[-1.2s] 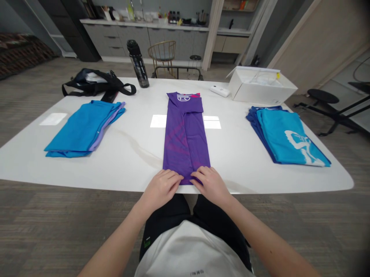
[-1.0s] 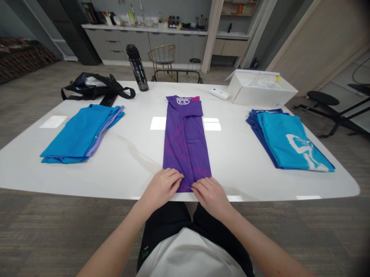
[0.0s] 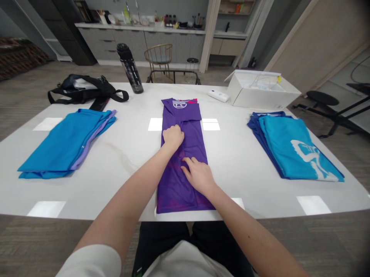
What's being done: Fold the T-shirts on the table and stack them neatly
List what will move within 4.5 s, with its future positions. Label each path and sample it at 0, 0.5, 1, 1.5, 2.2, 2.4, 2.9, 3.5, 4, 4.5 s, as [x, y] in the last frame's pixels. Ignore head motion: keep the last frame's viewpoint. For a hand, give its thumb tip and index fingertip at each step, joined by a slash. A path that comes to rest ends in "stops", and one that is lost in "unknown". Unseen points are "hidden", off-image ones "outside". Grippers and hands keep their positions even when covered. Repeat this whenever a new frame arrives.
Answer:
dark purple T-shirt: [185, 151] [185, 152] [185, 154] [185, 154] [183, 152] [183, 153] [184, 155] [184, 154] [183, 147] [184, 124]
left hand: [180, 132]/[177, 131] [181, 129]/[180, 132] [188, 140]/[185, 130] [187, 146]/[185, 137] [188, 196]/[190, 181] [178, 200]/[186, 198] [151, 212]/[167, 210] [154, 213]/[161, 212] [158, 180]/[163, 179] [170, 103]/[171, 103]
right hand: [183, 166]/[183, 161] [187, 146]/[187, 147] [180, 122]/[183, 123] [184, 128]/[184, 127] [196, 192]/[190, 183] [200, 196]/[195, 194] [213, 216]/[207, 212] [220, 210]/[212, 208] [216, 181]/[208, 180] [205, 110]/[202, 111]

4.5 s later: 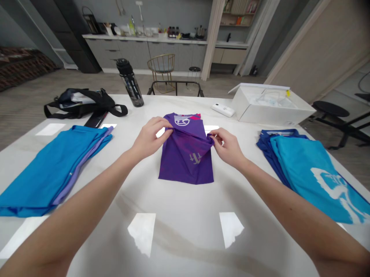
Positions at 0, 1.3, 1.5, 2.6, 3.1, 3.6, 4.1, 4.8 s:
dark purple T-shirt: [186, 152] [184, 140] [184, 140] [185, 139] [186, 146] [196, 190] [194, 181] [194, 180]
left hand: [170, 130]/[172, 129] [178, 116]/[179, 113] [183, 124]/[182, 119] [177, 162]/[178, 161] [179, 171]/[178, 171] [192, 222]/[192, 216] [193, 160]/[192, 150] [193, 160]/[195, 157]
right hand: [212, 136]/[208, 136] [192, 117]/[192, 115] [186, 123]/[184, 119] [193, 165]/[193, 163] [202, 169]/[201, 167] [214, 225]/[216, 222] [195, 159]/[196, 149] [198, 158]/[198, 152]

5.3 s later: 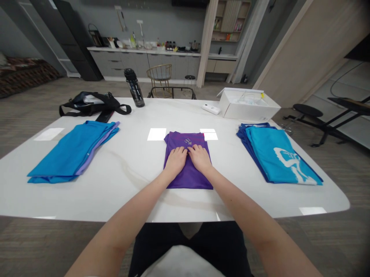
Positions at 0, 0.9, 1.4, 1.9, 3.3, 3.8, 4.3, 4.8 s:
left hand: [186, 155]/[187, 151] [187, 169]/[187, 159] [189, 179]/[188, 165] [184, 201]/[185, 183] [167, 195]/[173, 188] [170, 144]/[171, 139] [174, 139]/[172, 138] [185, 132]/[185, 131]
right hand: [189, 152]/[188, 148] [190, 168]/[188, 158] [191, 178]/[189, 167] [192, 201]/[189, 184] [210, 197]/[203, 189] [202, 145]/[205, 142] [197, 139]/[200, 139] [214, 139]/[214, 139]

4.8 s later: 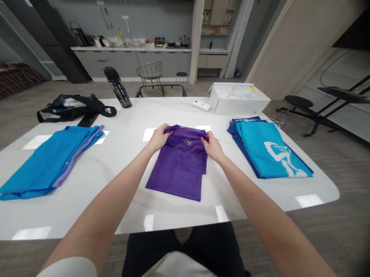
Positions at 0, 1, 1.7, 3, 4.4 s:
dark purple T-shirt: [180, 162] [303, 152] [268, 148] [264, 145] [264, 145]
blue T-shirt with chest logos: [46, 160] [46, 160] [46, 160] [46, 160] [140, 149]
left hand: [171, 132]/[172, 131] [282, 117]/[278, 116] [256, 126]/[259, 118] [84, 166]/[91, 162] [157, 158]/[156, 148]
right hand: [202, 138]/[203, 137] [329, 122]/[332, 121] [267, 121]/[268, 117] [110, 161]/[110, 162] [194, 143]/[192, 141]

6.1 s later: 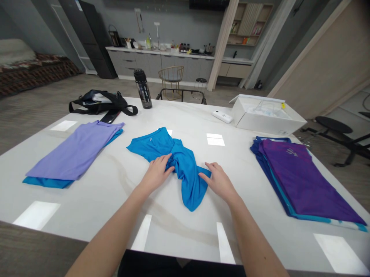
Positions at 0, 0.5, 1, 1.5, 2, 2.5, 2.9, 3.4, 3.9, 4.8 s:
blue T-shirt with chest logos: [172, 159] [170, 161] [168, 178] [166, 183] [165, 190] [170, 189] [187, 182] [184, 178] [183, 178] [183, 174]
left hand: [173, 165]/[171, 154] [174, 161]/[173, 150] [174, 177]/[166, 185] [163, 181]/[149, 190] [171, 166]/[164, 155] [178, 166]/[175, 152] [192, 154]/[194, 154] [149, 155]/[149, 155] [171, 154]/[167, 150] [145, 130]/[143, 135]
right hand: [199, 172]/[202, 164] [188, 187]/[190, 186] [181, 191]/[178, 188] [175, 207]/[175, 204] [177, 185]/[176, 180] [189, 177]/[184, 171] [208, 173]/[205, 170] [212, 172]/[212, 172] [188, 155]/[187, 147] [224, 141]/[226, 142]

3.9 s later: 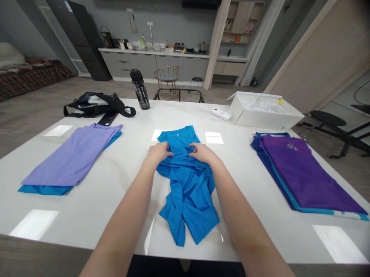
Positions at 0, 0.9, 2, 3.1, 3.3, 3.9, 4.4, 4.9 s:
blue T-shirt with chest logos: [187, 179] [186, 176] [188, 175] [187, 177] [186, 174] [185, 163] [187, 162] [188, 160]
left hand: [172, 155]/[168, 151] [145, 132]/[144, 137] [167, 137]/[167, 133] [181, 134]/[175, 135] [182, 130]/[177, 129] [183, 119]/[178, 116] [189, 141]/[188, 134] [189, 184]/[193, 174]
right hand: [190, 156]/[189, 147] [225, 140]/[227, 141] [219, 137]/[218, 135] [196, 136]/[197, 133] [194, 132]/[197, 129] [195, 119]/[199, 117] [192, 139]/[191, 134] [192, 179]/[190, 172]

